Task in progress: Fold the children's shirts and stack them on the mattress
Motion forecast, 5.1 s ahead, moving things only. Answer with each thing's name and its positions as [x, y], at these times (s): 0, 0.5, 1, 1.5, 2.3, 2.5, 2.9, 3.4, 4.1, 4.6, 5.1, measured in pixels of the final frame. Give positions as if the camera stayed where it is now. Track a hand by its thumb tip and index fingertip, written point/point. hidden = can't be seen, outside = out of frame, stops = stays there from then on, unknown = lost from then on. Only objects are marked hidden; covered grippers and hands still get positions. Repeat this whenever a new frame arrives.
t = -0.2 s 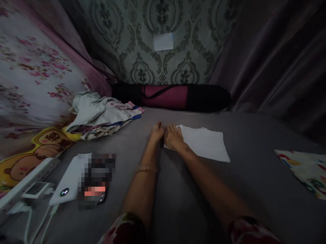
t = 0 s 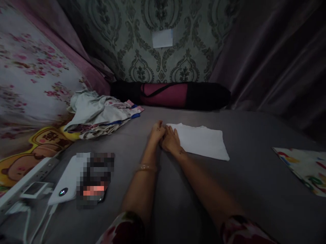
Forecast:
plain white folded child's shirt: [195, 141] [197, 140] [197, 140] [197, 140] [195, 140] [196, 140] [203, 139] [206, 147] [199, 151] stops
left hand: [162, 126]/[163, 121] [174, 127]/[175, 122] [187, 134]/[182, 128] [180, 130]/[174, 125] [170, 128]/[172, 124] [173, 128]/[173, 124] [176, 124]/[173, 121] [170, 138]/[174, 138] [183, 144]/[187, 138] [188, 143]/[183, 135] [183, 141]/[176, 134]
right hand: [161, 136]/[163, 128] [186, 130]/[188, 123] [196, 134]/[198, 128] [208, 133]/[212, 129] [214, 132]/[211, 130] [213, 132]/[211, 130] [223, 129]/[219, 128] [233, 152]/[225, 148] [204, 149]/[199, 139] [195, 146]/[193, 137] [202, 146]/[201, 137]

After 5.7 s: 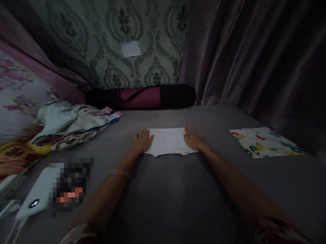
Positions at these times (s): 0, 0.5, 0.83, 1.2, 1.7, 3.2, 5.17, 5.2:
left hand: [152, 136]/[149, 131] [151, 139]/[150, 134] [147, 136]/[149, 133] [140, 133]/[143, 133] [140, 133]/[142, 132] [161, 141]/[161, 137] unknown
right hand: [185, 135]/[185, 129] [171, 135]/[172, 129] [161, 135]/[164, 130] [153, 136]/[157, 130] [143, 140]/[146, 133] [169, 139]/[170, 133] [192, 137]/[194, 138] [192, 137]/[193, 138]

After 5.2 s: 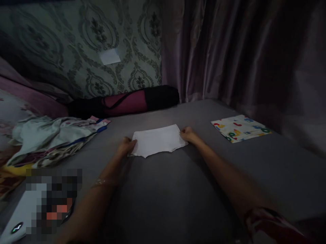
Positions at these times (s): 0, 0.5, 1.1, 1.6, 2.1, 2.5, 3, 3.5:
plain white folded child's shirt: [158, 140] [157, 141] [181, 130] [241, 120] [244, 123] [243, 123] [242, 124] [239, 123]
left hand: [136, 141]/[133, 143] [137, 139]/[135, 142] [163, 117]/[159, 111] [213, 117]/[215, 115] [220, 129]/[220, 124] [221, 131]/[221, 127] [222, 132]/[222, 128] [221, 132]/[223, 131]
right hand: [179, 133]/[181, 134] [176, 135]/[177, 135] [197, 126]/[197, 126] [266, 112]/[260, 111] [268, 110]/[261, 110] [265, 113]/[260, 114] [261, 118]/[259, 119] unknown

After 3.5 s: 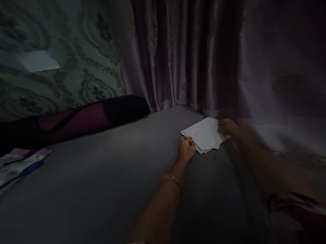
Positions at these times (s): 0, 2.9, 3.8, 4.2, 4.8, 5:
plain white folded child's shirt: [205, 134] [199, 143] stops
white long-sleeved baby shirt with bear print: hidden [20, 177] [131, 170] [127, 172] [134, 163] [135, 159]
left hand: [193, 141]/[194, 139] outside [111, 155]/[120, 145] [119, 152]/[121, 146] [117, 172]/[109, 167] [115, 171]/[112, 164]

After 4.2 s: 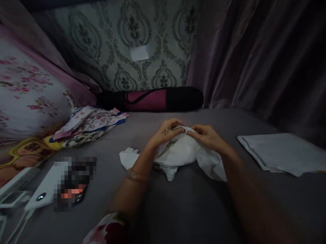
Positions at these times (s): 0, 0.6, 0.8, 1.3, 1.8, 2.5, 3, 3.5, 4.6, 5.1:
white long-sleeved baby shirt with bear print: [181, 150] [185, 145] [186, 143] [187, 145] [183, 147] [175, 136] [171, 120] [169, 128] [174, 125] [172, 121]
left hand: [183, 131]/[184, 127] [176, 145]/[171, 140] [172, 145]/[170, 138] [175, 147]/[173, 142] [162, 135]/[166, 137] [149, 96]/[149, 100] [139, 73]/[141, 81] [130, 68]/[134, 75] [138, 85]/[143, 92] [148, 95]/[149, 99]
right hand: [187, 132]/[185, 133] [195, 123]/[195, 126] [198, 121]/[198, 124] [198, 122]/[199, 126] [202, 124]/[202, 129] [211, 95]/[209, 102] [212, 71]/[209, 83] [215, 69]/[210, 80] [203, 92]/[202, 99] [197, 94]/[194, 100]

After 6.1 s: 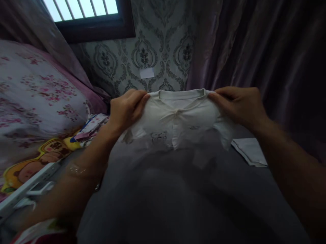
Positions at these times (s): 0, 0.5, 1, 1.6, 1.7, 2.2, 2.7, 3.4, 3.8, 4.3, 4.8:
white long-sleeved baby shirt with bear print: [177, 122] [172, 168] [173, 166] [174, 157] [174, 157] [173, 158] [175, 152] [172, 152] [172, 154] stops
left hand: [148, 98]/[150, 96] [155, 129]/[153, 133] [160, 134]/[159, 137] [162, 130]/[161, 132] [165, 130]/[164, 132] [165, 129]/[163, 130] [185, 132]/[187, 133] [188, 136]/[192, 132] [194, 139]/[193, 135] [193, 138]/[191, 134] [189, 136]/[187, 132]
right hand: [210, 95]/[209, 95] [186, 128]/[189, 132] [184, 136]/[187, 138] [184, 131]/[185, 130] [182, 131]/[181, 132] [181, 129]/[182, 130] [206, 139]/[210, 142] [222, 139]/[219, 139] [228, 147]/[220, 146] unknown

